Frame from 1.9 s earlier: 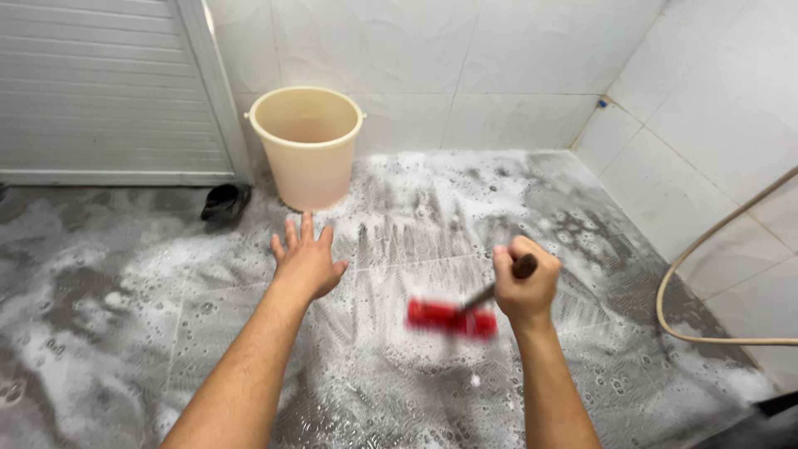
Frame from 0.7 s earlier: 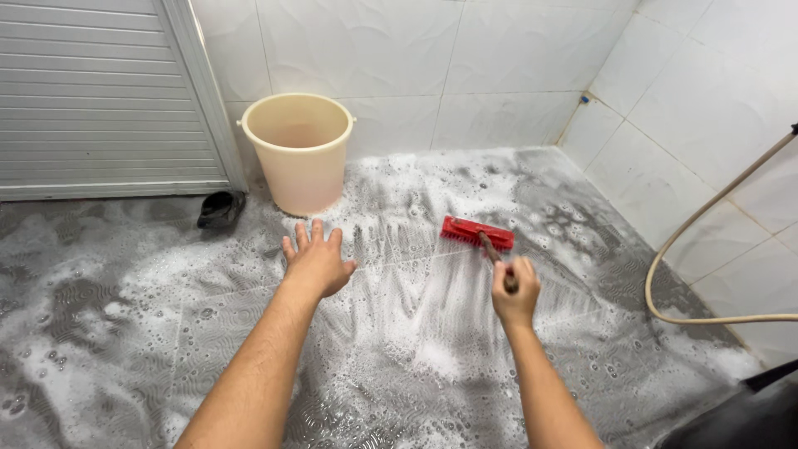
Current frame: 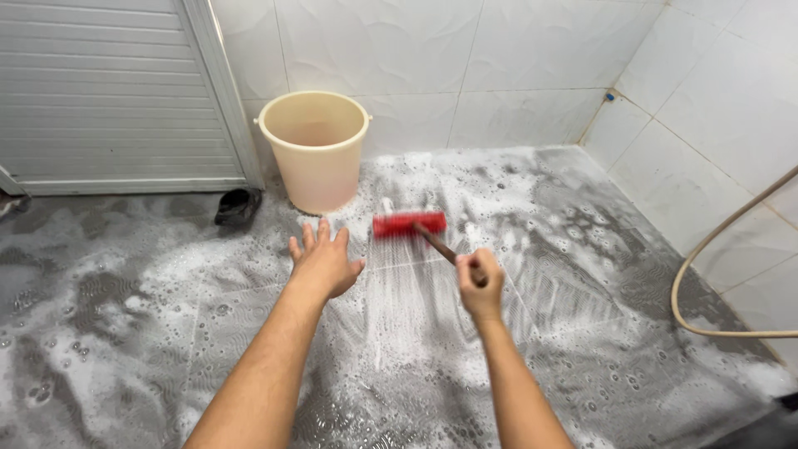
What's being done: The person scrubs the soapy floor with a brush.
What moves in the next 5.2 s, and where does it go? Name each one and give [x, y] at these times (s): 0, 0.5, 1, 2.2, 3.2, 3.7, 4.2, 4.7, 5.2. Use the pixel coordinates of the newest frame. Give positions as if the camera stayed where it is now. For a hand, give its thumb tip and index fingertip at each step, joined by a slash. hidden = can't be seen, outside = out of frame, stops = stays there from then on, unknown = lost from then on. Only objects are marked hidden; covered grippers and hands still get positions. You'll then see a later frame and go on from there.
red scrub brush with wooden handle: [410, 224] [381, 250] [384, 312] [413, 309] [496, 254] [492, 246] [545, 324] [588, 298] [648, 296]
left hand: [362, 262]/[343, 227] [346, 265]/[329, 233] [326, 251]/[299, 206] [315, 246]/[279, 201] [352, 258]/[336, 209] [371, 257]/[355, 211] [394, 247]/[376, 199] [453, 255]/[440, 204] [539, 264]/[528, 215]
right hand: [460, 257]/[463, 269] [436, 262]/[445, 280] [428, 261]/[441, 280] [467, 248]/[477, 268] [541, 264]/[544, 281] [552, 271]/[555, 288] [618, 277]/[628, 299] [668, 298]/[671, 305] [725, 298]/[726, 303]

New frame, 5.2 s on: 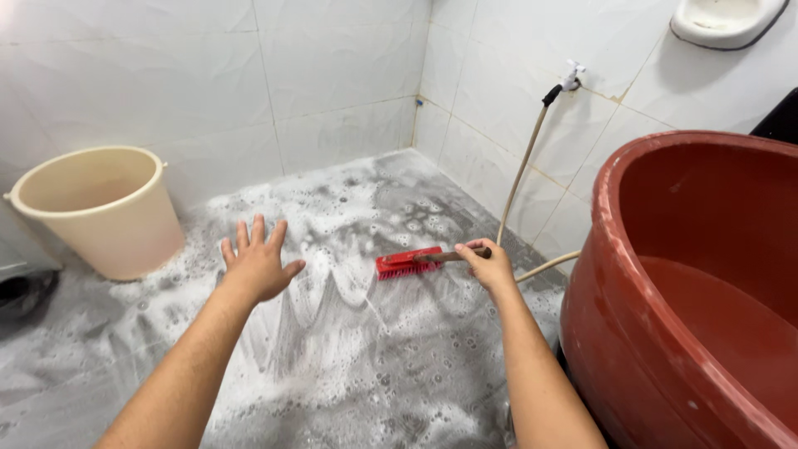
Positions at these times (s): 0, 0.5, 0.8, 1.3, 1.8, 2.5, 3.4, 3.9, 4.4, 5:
red scrub brush with wooden handle: [410, 262] [394, 237] [394, 252] [412, 240] [414, 227] [424, 285] [388, 254] [360, 282] [366, 303] [344, 290]
left hand: [302, 264]/[283, 222] [303, 269]/[286, 231] [297, 272]/[283, 232] [300, 270]/[287, 235] [305, 268]/[293, 233] [294, 264]/[283, 228] [300, 263]/[290, 226] [288, 268]/[275, 230] [269, 270]/[254, 233] [281, 267]/[268, 230]
right hand: [458, 247]/[465, 250] [438, 237]/[438, 243] [427, 222]/[429, 230] [445, 217]/[450, 238] [442, 228]/[452, 241] [482, 215]/[484, 235] [443, 229]/[445, 248] [428, 227]/[425, 246] [422, 221]/[425, 241] [394, 225]/[396, 246]

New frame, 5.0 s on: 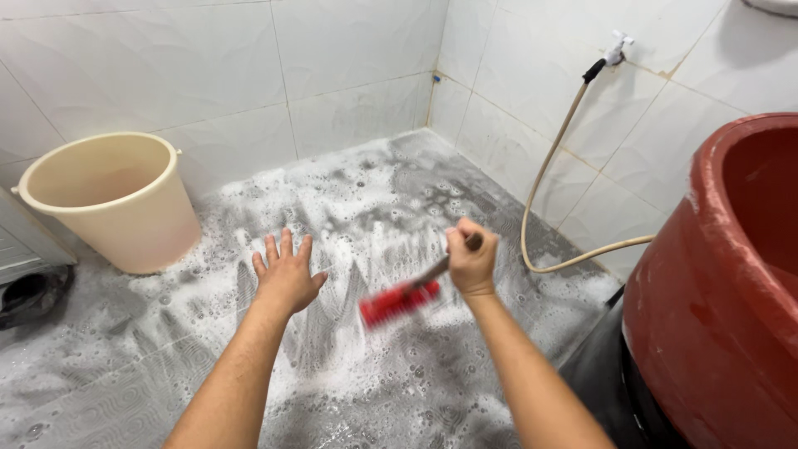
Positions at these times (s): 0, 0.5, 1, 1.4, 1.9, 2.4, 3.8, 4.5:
red scrub brush with wooden handle: [400, 301] [410, 315] [409, 297] [404, 253] [378, 237] [347, 232] [346, 314] [323, 268]
left hand: [324, 275]/[307, 234] [312, 265]/[291, 224] [300, 262]/[272, 220] [302, 265]/[276, 224] [307, 269]/[284, 226] [294, 273]/[273, 232] [272, 284]/[251, 245] [270, 288]/[249, 249]
right hand: [453, 229]/[456, 251] [460, 231]/[465, 244] [473, 221]/[478, 240] [463, 223]/[471, 240] [426, 240]/[434, 252] [385, 259]/[393, 264] [381, 239]/[395, 258] [359, 254]/[370, 273]

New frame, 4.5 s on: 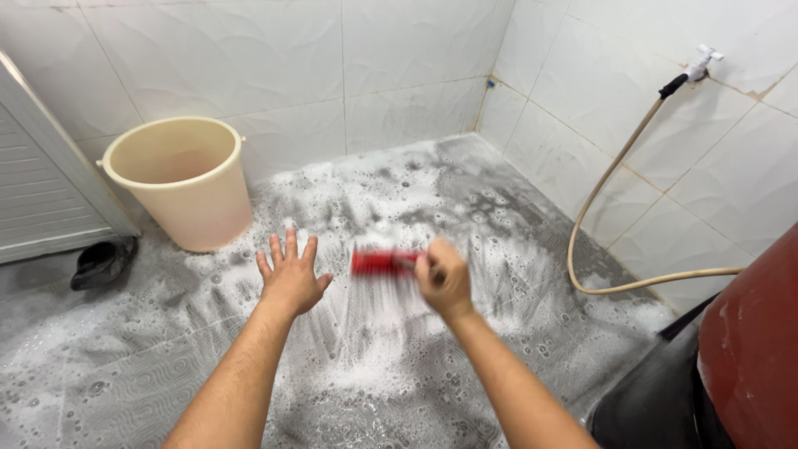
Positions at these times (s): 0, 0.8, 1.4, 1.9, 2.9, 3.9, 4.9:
red scrub brush with wooden handle: [388, 263] [382, 206] [354, 174] [315, 194] [409, 251] [472, 167] [514, 193]
left hand: [329, 276]/[312, 235] [330, 276]/[313, 241] [309, 275]/[291, 243] [307, 276]/[290, 246] [336, 271]/[323, 241] [372, 256]/[357, 220] [391, 264]/[378, 228]
right hand: [425, 252]/[434, 273] [415, 229]/[418, 234] [382, 199]/[387, 205] [352, 188]/[349, 198] [479, 180]/[477, 192] [487, 176]/[493, 182] [548, 207]/[552, 214]

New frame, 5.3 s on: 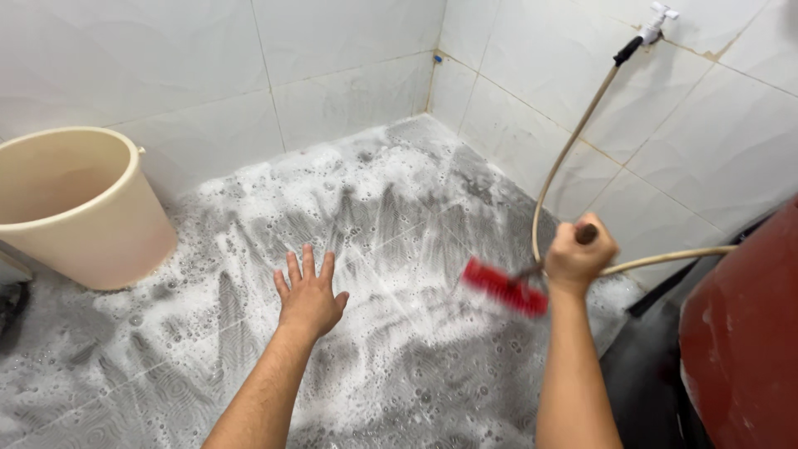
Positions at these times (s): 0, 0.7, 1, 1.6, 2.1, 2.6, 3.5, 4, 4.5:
red scrub brush with wooden handle: [506, 287] [511, 239] [488, 254] [484, 234] [470, 240] [439, 230] [425, 342] [411, 354] [396, 355]
left hand: [344, 296]/[327, 252] [357, 298]/[342, 256] [351, 291]/[333, 249] [344, 290]/[328, 252] [349, 288]/[332, 249] [346, 305]/[326, 260] [267, 325]/[232, 268] [287, 320]/[259, 269] [294, 319]/[267, 267]
right hand: [567, 226]/[571, 240] [557, 250]/[558, 261] [577, 236]/[577, 245] [562, 185]/[558, 196] [537, 168]/[535, 182] [463, 244]/[464, 250] [504, 257]/[489, 278] [466, 268]/[459, 288] [433, 267]/[427, 280]

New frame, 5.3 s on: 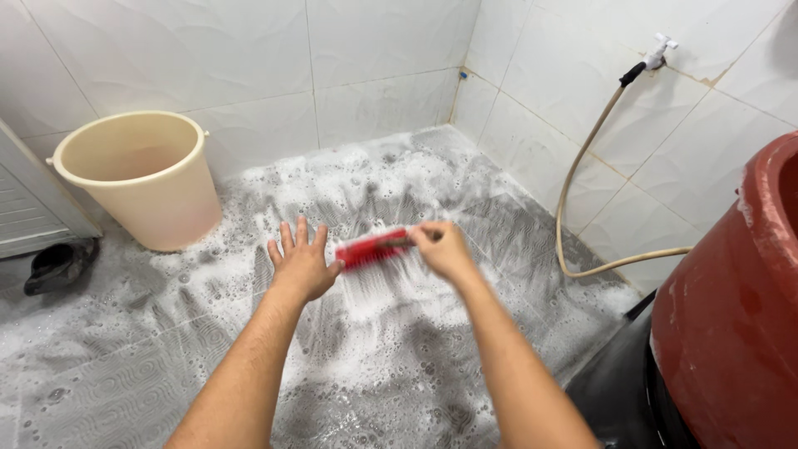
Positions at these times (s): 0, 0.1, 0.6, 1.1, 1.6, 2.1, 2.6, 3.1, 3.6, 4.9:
red scrub brush with wooden handle: [374, 249] [384, 294] [369, 311] [384, 306] [395, 297] [416, 285] [487, 317] [515, 336] [297, 278] [191, 296]
left hand: [341, 263]/[323, 224] [338, 261]/[321, 222] [346, 260]/[327, 217] [320, 246]/[298, 202] [303, 241]/[277, 198] [319, 230]/[293, 192] [360, 234]/[339, 196] [361, 238]/[339, 201] [249, 246]/[212, 218] [19, 371]/outside
right hand: [414, 234]/[409, 240] [432, 233]/[424, 244] [435, 229]/[429, 242] [441, 231]/[434, 245] [447, 224]/[442, 241] [435, 229]/[438, 251] [418, 234]/[420, 248] [447, 238]/[447, 255] [416, 205]/[413, 212] [280, 218]/[272, 222]

